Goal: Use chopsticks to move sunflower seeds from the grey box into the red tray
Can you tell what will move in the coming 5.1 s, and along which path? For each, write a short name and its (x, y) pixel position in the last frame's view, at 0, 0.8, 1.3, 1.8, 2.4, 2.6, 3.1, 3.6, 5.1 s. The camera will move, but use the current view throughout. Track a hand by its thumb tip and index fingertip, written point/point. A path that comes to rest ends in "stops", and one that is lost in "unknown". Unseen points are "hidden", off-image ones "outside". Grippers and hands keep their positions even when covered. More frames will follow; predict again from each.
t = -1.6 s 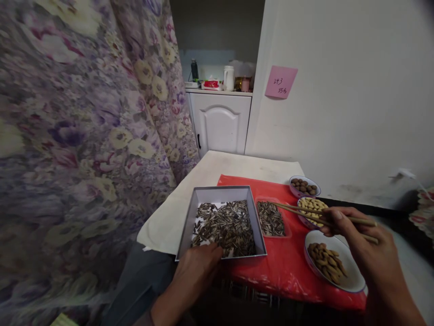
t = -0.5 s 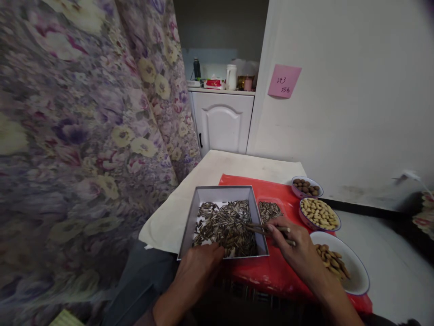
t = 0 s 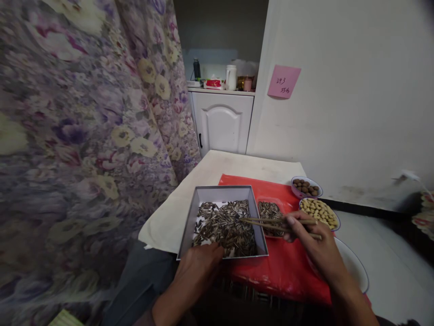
pair of wooden chopsticks: (281, 225) (311, 219) (267, 233) (268, 233) (273, 230) (314, 224) (288, 234) (267, 237) (326, 227)
right hand: (288, 219)/(282, 220) (325, 212)/(318, 214) (270, 230)/(265, 234) (272, 229)/(268, 236) (278, 226)/(273, 230) (313, 221)/(307, 220) (293, 233)/(286, 233) (266, 236)/(260, 240) (326, 225)/(320, 222)

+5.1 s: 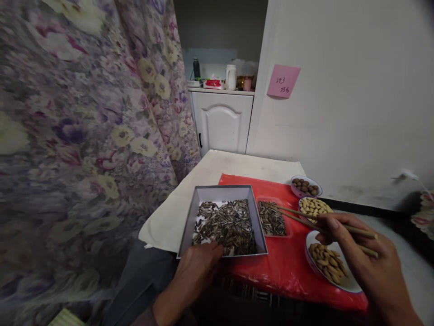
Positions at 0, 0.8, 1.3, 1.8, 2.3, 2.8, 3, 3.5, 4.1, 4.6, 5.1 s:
pair of wooden chopsticks: (324, 225) (266, 234) (323, 226) (274, 232) (267, 233) (299, 224) (320, 220) (323, 219) (264, 236) (274, 233) (323, 219)
right hand: (325, 224)/(319, 220) (267, 232)/(262, 236) (324, 225)/(318, 222) (277, 230)/(271, 232) (269, 229)/(264, 235) (306, 225)/(301, 222) (329, 220)/(323, 218) (329, 219)/(323, 217) (268, 230)/(263, 238) (279, 227)/(275, 233) (333, 219)/(327, 215)

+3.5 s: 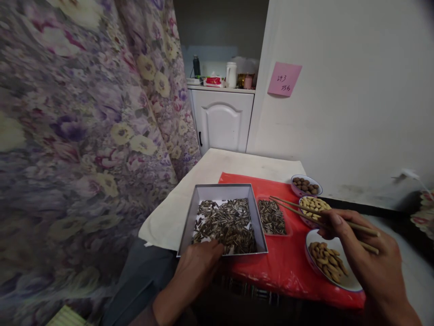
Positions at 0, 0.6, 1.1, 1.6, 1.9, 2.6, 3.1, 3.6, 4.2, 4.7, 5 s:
pair of wooden chopsticks: (323, 218) (264, 234) (274, 232) (323, 219) (277, 230) (262, 233) (291, 225) (301, 223) (261, 230) stops
right hand: (330, 219)/(323, 216) (268, 229)/(263, 237) (279, 226)/(275, 232) (334, 218)/(327, 215) (282, 226)/(277, 230) (267, 227)/(265, 235) (299, 221)/(294, 221) (307, 220)/(301, 218) (265, 226)/(260, 231) (265, 227)/(260, 232) (266, 228)/(262, 234)

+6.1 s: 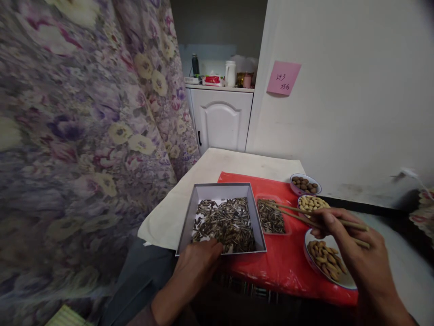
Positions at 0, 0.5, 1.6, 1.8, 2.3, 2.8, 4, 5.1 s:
pair of wooden chopsticks: (318, 219) (267, 238) (326, 216) (323, 216) (269, 234) (267, 233) (283, 232) (293, 223)
right hand: (323, 216)/(315, 213) (271, 230)/(267, 239) (338, 214)/(329, 215) (335, 213)/(326, 211) (274, 230)/(269, 236) (272, 228)/(267, 236) (288, 229)/(282, 231) (303, 220)/(297, 220)

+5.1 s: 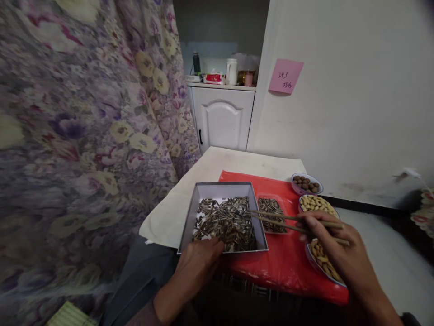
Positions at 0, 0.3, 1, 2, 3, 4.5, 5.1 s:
pair of wooden chopsticks: (295, 223) (327, 217) (264, 228) (320, 216) (263, 226) (240, 241) (255, 236)
right hand: (306, 219)/(299, 220) (336, 214)/(329, 212) (268, 224)/(264, 230) (329, 212)/(322, 211) (267, 222)/(263, 226) (238, 237)/(230, 238) (267, 228)/(259, 229)

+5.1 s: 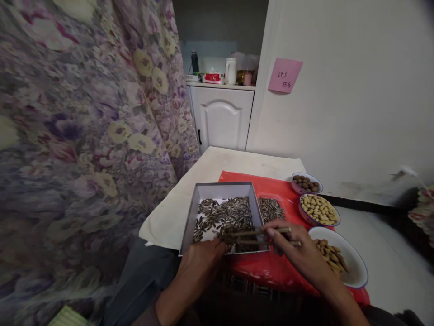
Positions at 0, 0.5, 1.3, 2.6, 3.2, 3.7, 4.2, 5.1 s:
pair of wooden chopsticks: (258, 236) (277, 221) (275, 195) (263, 213) (277, 205) (263, 213) (310, 198) (262, 210)
left hand: (217, 259)/(220, 258) (214, 258)/(218, 256) (212, 257)/(216, 255) (231, 261)/(234, 260) (231, 261)/(234, 259) (235, 261)/(235, 260) (230, 259)/(235, 260) (234, 261)/(237, 261)
right hand: (269, 228)/(261, 230) (284, 221)/(278, 217) (296, 190)/(285, 191) (262, 210)/(257, 215) (279, 199)/(276, 208) (263, 207)/(261, 214) (311, 193)/(305, 197) (264, 206)/(261, 212)

